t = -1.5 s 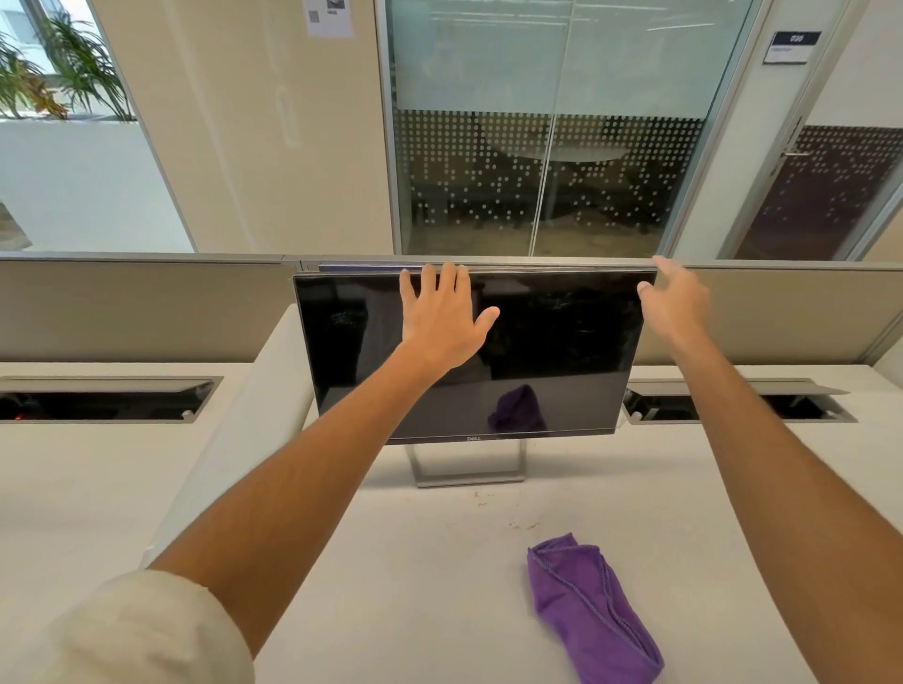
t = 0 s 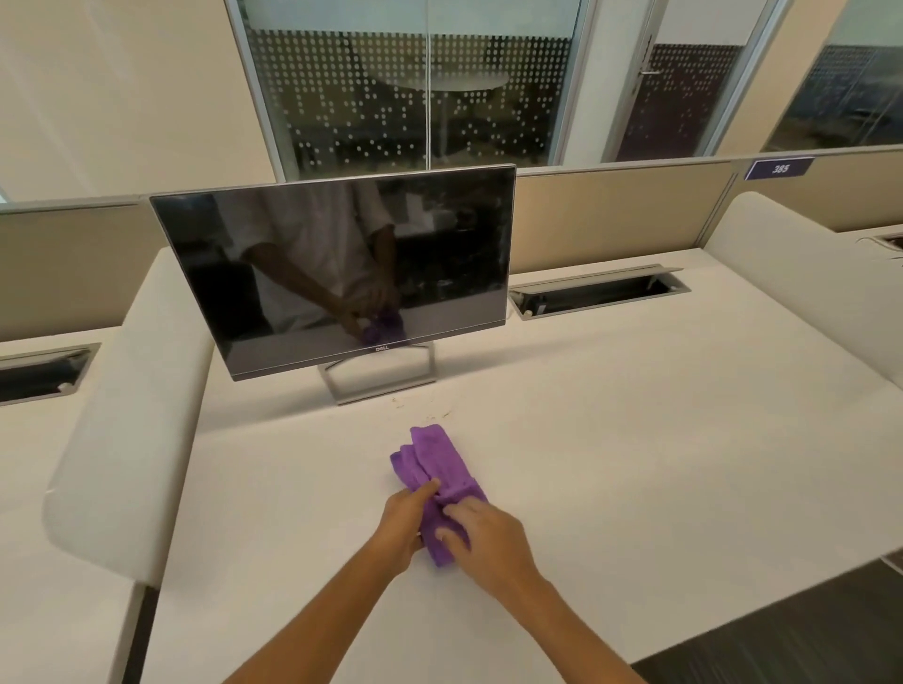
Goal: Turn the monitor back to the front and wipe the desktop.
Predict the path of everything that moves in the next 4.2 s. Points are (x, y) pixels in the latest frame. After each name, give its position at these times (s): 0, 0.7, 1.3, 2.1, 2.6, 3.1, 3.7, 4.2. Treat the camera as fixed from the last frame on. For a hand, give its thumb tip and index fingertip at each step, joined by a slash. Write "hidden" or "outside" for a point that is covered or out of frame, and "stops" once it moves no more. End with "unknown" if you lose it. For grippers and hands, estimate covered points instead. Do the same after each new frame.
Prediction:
purple cloth: (439, 487) (465, 482) (470, 483) (473, 463) (483, 479) (480, 476) (574, 408) (590, 406)
left hand: (440, 481)/(444, 487) (414, 491)/(419, 489) (441, 500)/(432, 479) (419, 457)/(416, 458) (421, 459)/(401, 451) (394, 475)/(373, 459) (398, 468)/(372, 452) (403, 468)/(373, 445)
right hand: (443, 522)/(443, 504) (518, 479)/(516, 485) (506, 491)/(492, 472) (504, 440)/(500, 445) (506, 447)/(501, 441) (465, 519)/(437, 496) (545, 417)/(544, 398) (559, 410)/(568, 386)

